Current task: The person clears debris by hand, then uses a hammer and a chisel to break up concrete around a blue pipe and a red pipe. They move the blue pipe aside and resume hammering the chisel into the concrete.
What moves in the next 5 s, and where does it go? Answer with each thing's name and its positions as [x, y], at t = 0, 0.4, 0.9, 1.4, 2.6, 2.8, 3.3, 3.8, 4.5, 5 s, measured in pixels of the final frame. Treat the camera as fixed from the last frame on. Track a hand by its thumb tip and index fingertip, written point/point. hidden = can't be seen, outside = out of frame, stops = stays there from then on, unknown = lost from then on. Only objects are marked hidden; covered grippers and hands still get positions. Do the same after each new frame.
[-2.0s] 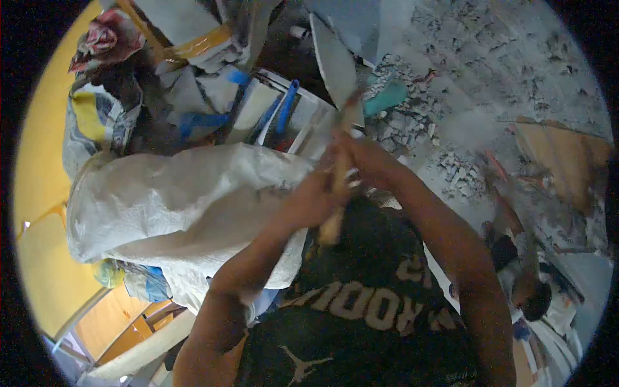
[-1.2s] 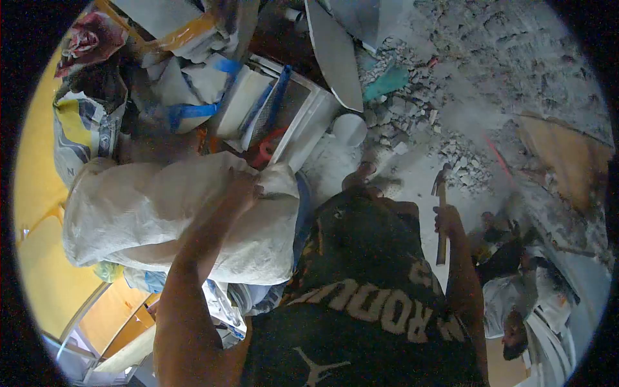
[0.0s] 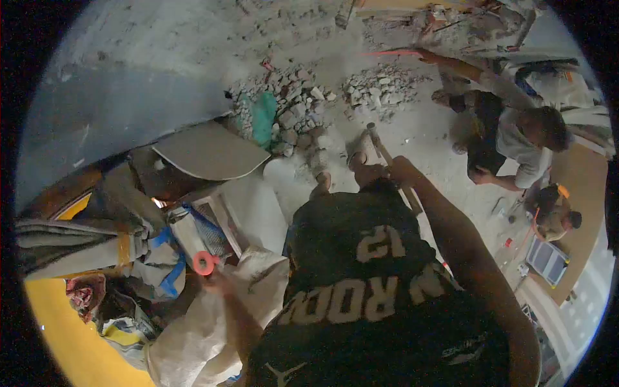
claw hammer with wooden handle: [389, 161] [426, 150] [439, 167] [435, 162] [364, 76] [359, 75] [360, 77] [360, 80] [352, 79] [344, 80]
chisel with orange-red hand guard: [206, 263] [186, 214] [226, 164] [275, 78] [312, 107] [324, 84] [324, 89] [303, 93] [323, 71] [323, 69]
left hand: [207, 264]/[204, 257] [162, 229]/[159, 212] [224, 138]/[222, 135] [297, 79]/[290, 62] [315, 109]/[315, 106] [327, 85]/[327, 80] [328, 91]/[328, 85] [310, 97]/[310, 92] [329, 71]/[327, 67] [328, 71]/[326, 67]
right hand: [385, 172]/[391, 168] [425, 156]/[427, 160] [435, 174]/[437, 178] [432, 170]/[435, 171] [364, 80]/[364, 82] [358, 82]/[359, 82] [360, 86]/[361, 82] [360, 85]/[361, 80] [349, 83]/[348, 85] [340, 84]/[339, 87]

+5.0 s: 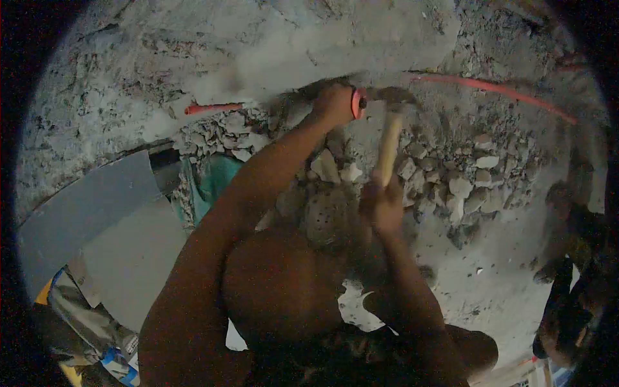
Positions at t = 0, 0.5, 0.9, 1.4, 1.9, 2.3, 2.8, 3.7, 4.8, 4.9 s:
claw hammer with wooden handle: [388, 155] [390, 161] [378, 157] [380, 163] [455, 151] [450, 156] [399, 161] [454, 172] [412, 172] [411, 171]
chisel with orange-red hand guard: [347, 100] [348, 100] [348, 99] [345, 99] [301, 174] [331, 116] [319, 102] [360, 151] [384, 102] [383, 101]
left hand: [357, 107]/[353, 97] [356, 105]/[351, 94] [361, 103]/[355, 94] [354, 99]/[348, 92] [314, 173]/[311, 156] [339, 126]/[337, 113] [336, 108]/[329, 100] [368, 159]/[370, 147] [396, 112]/[392, 98] [396, 108]/[392, 94]
right hand: [374, 169]/[372, 171] [376, 177]/[372, 178] [381, 176]/[380, 175] [370, 180]/[372, 180] [441, 163]/[436, 166] [438, 167]/[431, 171] [374, 182]/[372, 185] [438, 183]/[434, 184] [394, 189]/[392, 187] [393, 180]/[391, 179]

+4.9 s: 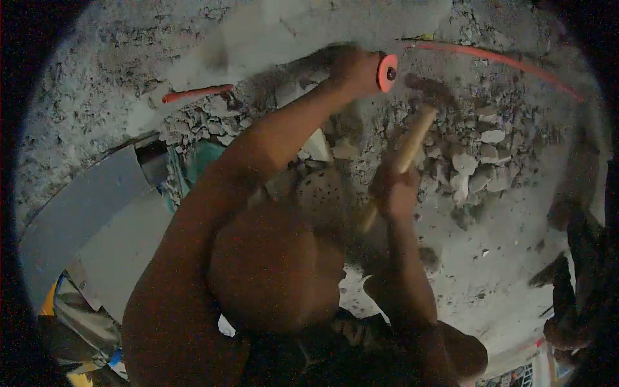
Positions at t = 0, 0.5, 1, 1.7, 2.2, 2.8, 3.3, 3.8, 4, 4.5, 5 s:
claw hammer with wooden handle: [410, 145] [421, 147] [425, 146] [461, 148] [453, 177] [439, 146] [449, 144] [454, 135] [507, 175] [504, 164] [488, 164]
chisel with orange-red hand guard: [375, 71] [376, 68] [345, 85] [316, 129] [377, 125] [411, 73] [422, 64] [423, 58] [424, 58] [351, 117] [403, 133]
left hand: [390, 78]/[384, 64] [390, 74]/[383, 61] [360, 93]/[360, 78] [322, 136]/[324, 117] [386, 132]/[395, 118] [431, 83]/[433, 66] [440, 76]/[442, 59] [434, 67]/[434, 52] [436, 61]/[436, 50] [371, 123]/[378, 110] [413, 142]/[419, 125]
right hand: [389, 156]/[387, 155] [395, 161]/[395, 161] [397, 165]/[396, 163] [438, 158]/[432, 160] [421, 183]/[419, 176] [458, 171]/[431, 159] [474, 166]/[452, 154] [454, 144]/[446, 146] [509, 167]/[492, 154] [503, 168]/[484, 167] [494, 173]/[470, 170]

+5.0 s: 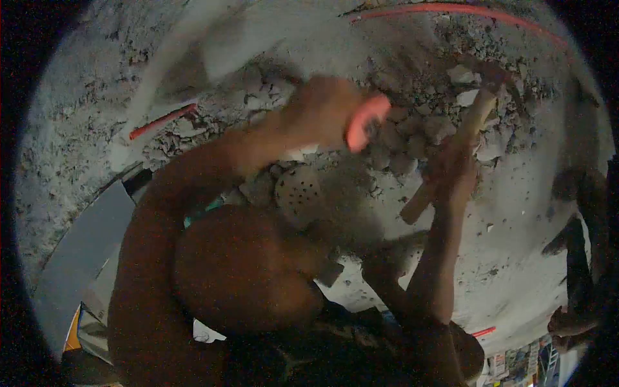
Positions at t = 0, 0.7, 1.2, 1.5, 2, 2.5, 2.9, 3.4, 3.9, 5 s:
claw hammer with wooden handle: [467, 131] [459, 142] [474, 152] [488, 210] [483, 153] [457, 111] [482, 114] [506, 130] [452, 136] [392, 154]
chisel with orange-red hand guard: [353, 116] [369, 102] [410, 77] [402, 66] [414, 41] [416, 29] [416, 29] [321, 159] [345, 98] [274, 144]
left hand: [366, 123]/[371, 102] [378, 114]/[385, 101] [421, 93]/[426, 77] [419, 71]/[421, 56] [429, 50]/[424, 38] [433, 34]/[427, 21] [423, 32]/[421, 26] [328, 169]/[337, 157] [361, 113]/[367, 95] [292, 144]/[289, 133]
right hand: [476, 141]/[448, 141] [462, 143]/[432, 147] [460, 158]/[447, 154] [467, 195]/[451, 176] [461, 146]/[444, 139] [475, 118]/[459, 118] [470, 118]/[466, 113] [500, 133]/[483, 137] [445, 140]/[423, 149] [367, 171]/[372, 175]

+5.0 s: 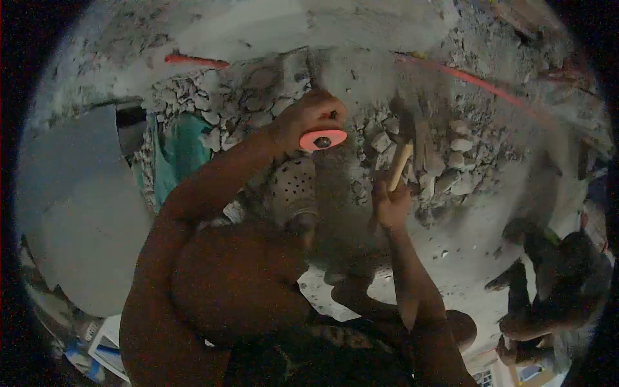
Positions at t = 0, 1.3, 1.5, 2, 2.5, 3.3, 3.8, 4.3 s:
claw hammer with wooden handle: [399, 167] [401, 207] [370, 166] [378, 188] [409, 261] [430, 257] [399, 243] [378, 166]
chisel with orange-red hand guard: [320, 126] [303, 105] [309, 112] [308, 106] [304, 106] [306, 104] [313, 99] [311, 100]
left hand: [335, 132]/[338, 122] [320, 117]/[317, 103] [323, 118]/[321, 107] [321, 116]/[314, 104] [318, 121]/[314, 105] [319, 115]/[313, 99] [326, 113]/[322, 95] [325, 110]/[319, 95]
right hand: [377, 175]/[378, 180] [392, 189]/[393, 177] [377, 176]/[381, 166] [365, 187]/[375, 171] [375, 193]/[384, 185] [381, 193]/[382, 182] [373, 205]/[370, 184] [374, 175]/[377, 164]

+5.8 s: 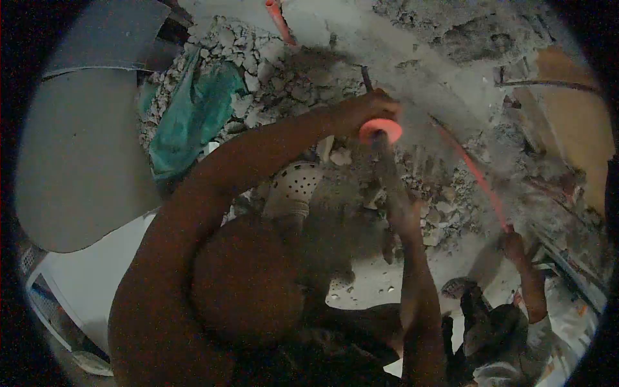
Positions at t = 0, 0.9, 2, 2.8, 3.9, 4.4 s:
claw hammer with wooden handle: [395, 193] [404, 197] [438, 276] [434, 279] [398, 190] [392, 203]
chisel with orange-red hand guard: [377, 121] [380, 121] [385, 106] [377, 115] [368, 100] [306, 62]
left hand: [381, 142]/[387, 124] [381, 139]/[397, 122] [394, 120]/[400, 100] [385, 127]/[391, 113] [381, 116]/[385, 99] [325, 91]/[328, 77]
right hand: [386, 209]/[393, 197] [392, 203]/[402, 192] [390, 216]/[399, 204] [387, 210]/[393, 199] [389, 190]/[389, 191] [377, 214]/[386, 210]

